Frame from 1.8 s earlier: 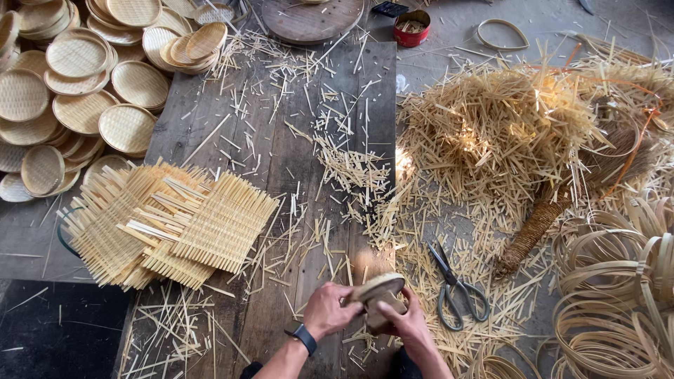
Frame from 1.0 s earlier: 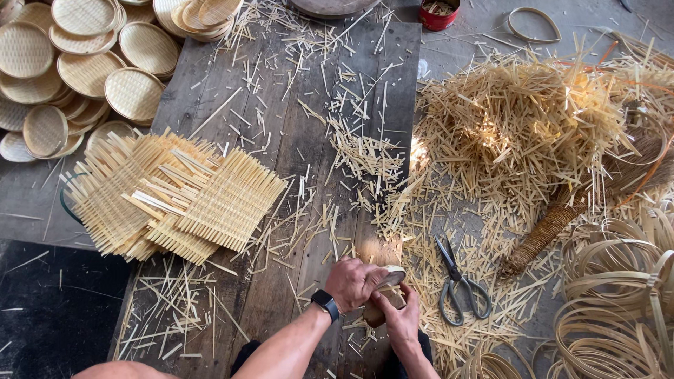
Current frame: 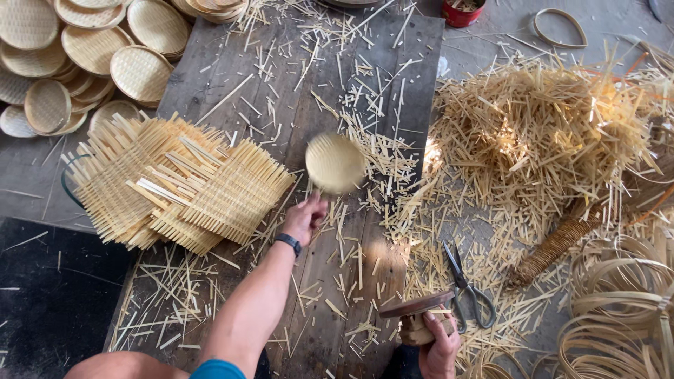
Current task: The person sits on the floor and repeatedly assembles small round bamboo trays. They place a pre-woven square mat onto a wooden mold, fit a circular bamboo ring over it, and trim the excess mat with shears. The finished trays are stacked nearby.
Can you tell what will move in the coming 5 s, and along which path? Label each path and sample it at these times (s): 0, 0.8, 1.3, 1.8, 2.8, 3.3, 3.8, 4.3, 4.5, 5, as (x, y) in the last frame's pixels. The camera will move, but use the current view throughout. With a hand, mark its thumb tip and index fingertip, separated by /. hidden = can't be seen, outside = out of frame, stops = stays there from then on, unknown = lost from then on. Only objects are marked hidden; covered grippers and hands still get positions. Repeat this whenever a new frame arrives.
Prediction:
round woven bamboo tray: (335, 163) (297, 44) stops
round wooden mold with block handle: (418, 311) (347, 272) (340, 267) (340, 267) (340, 267) (340, 267) (340, 267) (340, 267) hidden hidden
woven bamboo mat: (240, 192) (240, 192) (221, 188) (220, 192) (236, 191) (256, 187) (247, 180) (257, 193) (326, 252) (353, 262)
left hand: (315, 195)/(322, 202) (253, 225)/(237, 233) (229, 225)/(228, 232) (211, 230)/(197, 233) (201, 215)/(193, 208) (228, 211)/(225, 204) (224, 190)/(210, 196) (216, 182)/(214, 183) (292, 209)/(291, 206) (321, 264)/(319, 260)
right hand: (432, 317)/(432, 300) (373, 286)/(366, 289) (378, 294)/(372, 298) (381, 295)/(372, 294) (380, 298)/(372, 297) (380, 301)/(372, 300) (381, 302)/(373, 301) (395, 288)/(392, 282) (404, 284)/(396, 257) (374, 280)/(378, 274)

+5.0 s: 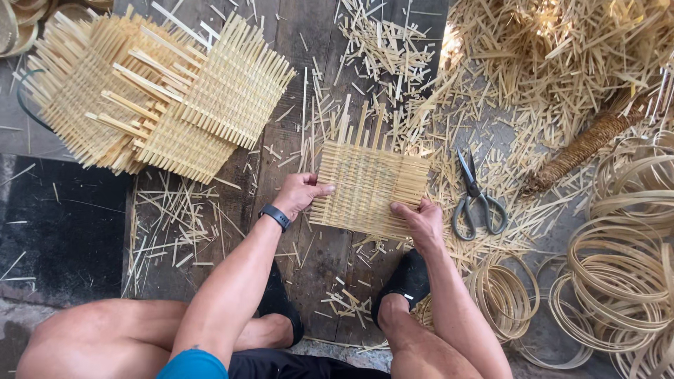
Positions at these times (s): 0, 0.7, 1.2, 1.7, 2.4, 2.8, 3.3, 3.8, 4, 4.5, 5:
thin bamboo ring: hidden hidden hidden hidden hidden hidden (501, 321) (420, 284) (428, 321) (412, 332) (399, 295)
left hand: (332, 189)/(328, 183) (350, 215)/(334, 216) (355, 223)/(351, 227) (358, 224)/(353, 229) (356, 224)/(354, 228) (356, 223)/(356, 227) (374, 247)/(373, 247) (403, 204)/(408, 212) (394, 239)/(396, 245) (391, 209)/(414, 249) (368, 197)/(385, 222)
right hand: (392, 205)/(396, 197) (393, 201)/(400, 196) (395, 205)/(420, 196) (381, 205)/(392, 171) (397, 209)/(409, 187) (504, 300)/(522, 300) (501, 317)/(498, 310) (452, 342)/(459, 321) (439, 299)/(458, 277) (397, 287)/(395, 270) (389, 250)/(416, 216)

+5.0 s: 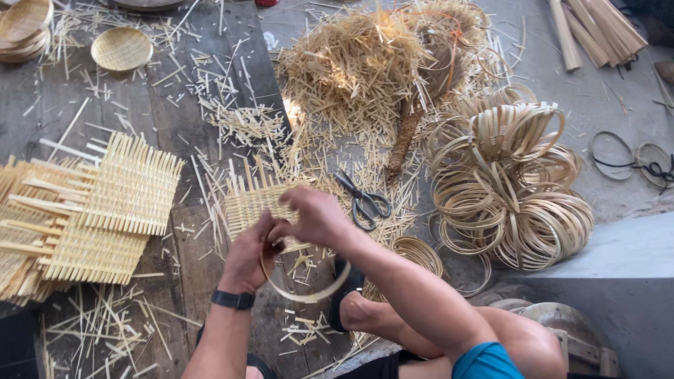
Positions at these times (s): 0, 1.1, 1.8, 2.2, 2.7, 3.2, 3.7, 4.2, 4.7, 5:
thin bamboo ring: (305, 260) (273, 243) (270, 230) stops
left hand: (253, 208)/(273, 221) (231, 212)/(228, 229) (240, 236)/(236, 232) (241, 236)/(236, 233) (242, 241)/(236, 236) (239, 235)/(235, 237) (244, 206)/(240, 201) (263, 197)/(259, 196) stops
right hand: (279, 229)/(284, 200) (299, 197)/(301, 220) (299, 218)/(301, 214) (299, 217)/(301, 215) (296, 212)/(301, 213) (294, 213)/(299, 214) (285, 235)/(290, 251) (282, 256)/(285, 264) (280, 249)/(281, 251) (278, 254)/(278, 266)

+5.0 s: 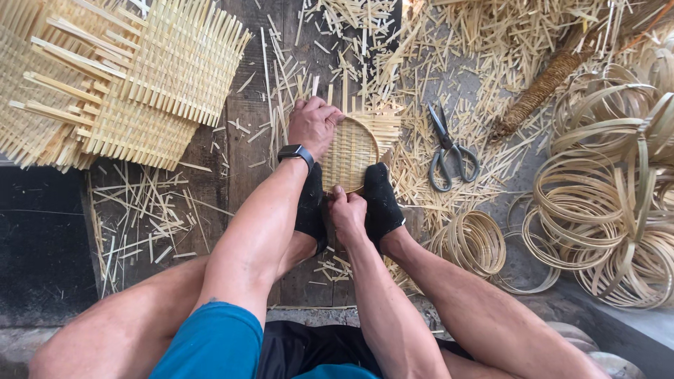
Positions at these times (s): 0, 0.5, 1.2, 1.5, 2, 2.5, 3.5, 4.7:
round wooden mold with block handle: hidden hidden hidden hidden hidden (361, 171) (364, 170) (369, 152)
woven bamboo mat: (347, 154) (343, 157) (347, 163) (342, 170) (346, 171) (373, 145) (368, 132) (386, 119)
thin bamboo ring: (343, 155) (342, 158) (345, 166) (341, 171) (346, 172) hidden hidden hidden
metal shears: (448, 148) (448, 148) (448, 148) (448, 148) (448, 148) (448, 148) (448, 148) (414, 176)
left hand: (343, 117)/(338, 118) (344, 114)/(341, 118) (337, 119)/(333, 114) (309, 157)/(304, 154) (319, 159)/(312, 156) (360, 197)/(362, 195) (354, 191)/(341, 150) (398, 160)/(344, 141)
right hand: (337, 187)/(332, 199) (352, 133)/(358, 118) (339, 106)/(334, 110) (310, 136)/(333, 133) (376, 107)/(377, 113) (492, 199)/(493, 196) (380, 166)/(402, 134) (421, 186)/(437, 186)

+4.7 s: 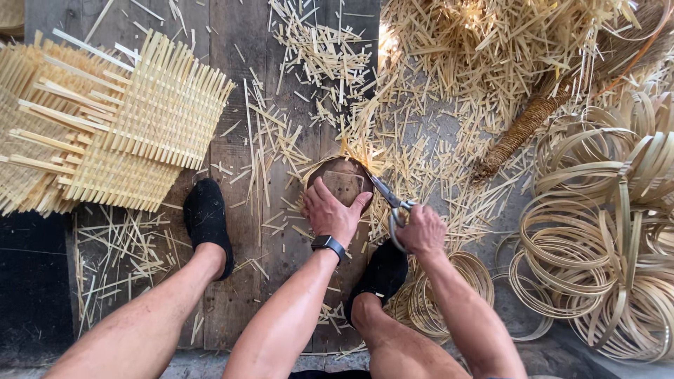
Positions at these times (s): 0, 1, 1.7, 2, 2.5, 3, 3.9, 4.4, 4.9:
round wooden mold with block handle: (340, 186) (343, 194) (338, 195) (338, 195) (337, 196) (336, 198) (335, 201) stops
woven bamboo mat: (353, 156) (344, 162) (338, 163) (340, 163) (341, 167) (338, 169) hidden hidden hidden
left hand: (369, 194)/(315, 176) (351, 217)/(332, 170) (360, 212)/(324, 176) (357, 210)/(322, 181) (348, 221)/(330, 177) (338, 231)/(344, 186) (348, 231)/(325, 180) (351, 229)/(317, 181) (341, 230)/(327, 181)
right hand: (400, 215)/(417, 214) (416, 203)/(425, 205) (402, 207)/(420, 200) (397, 213)/(416, 211) (410, 205)/(421, 205) stops

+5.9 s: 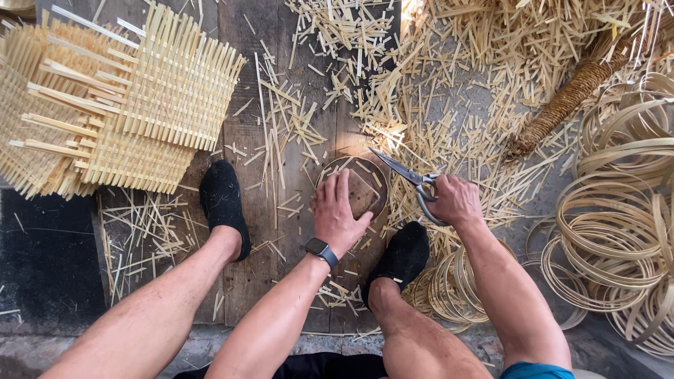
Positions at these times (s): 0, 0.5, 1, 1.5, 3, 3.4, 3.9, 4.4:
round wooden mold with block handle: (354, 187) (359, 193) (369, 199) (369, 199) (392, 195) (389, 190) (428, 210) (402, 204)
woven bamboo mat: hidden hidden hidden hidden (385, 178) (384, 165) (344, 215) hidden
thin bamboo ring: hidden hidden hidden hidden (385, 180) (384, 168) (344, 215) hidden
metal shears: (417, 181) (452, 162) (470, 170) stops
left hand: (367, 215)/(344, 167) (356, 187)/(332, 156) (355, 171)/(352, 163) (341, 173)/(338, 171) (374, 198)/(360, 182) (371, 175)/(371, 168) (316, 189)/(314, 192) (362, 169)/(363, 192)
right hand: (422, 193)/(440, 188) (444, 186)/(465, 187) (393, 182)/(395, 181) (395, 193)/(399, 187) (391, 194)/(405, 181) (387, 199)/(399, 189) (443, 216)/(439, 207) (424, 207)/(418, 190)

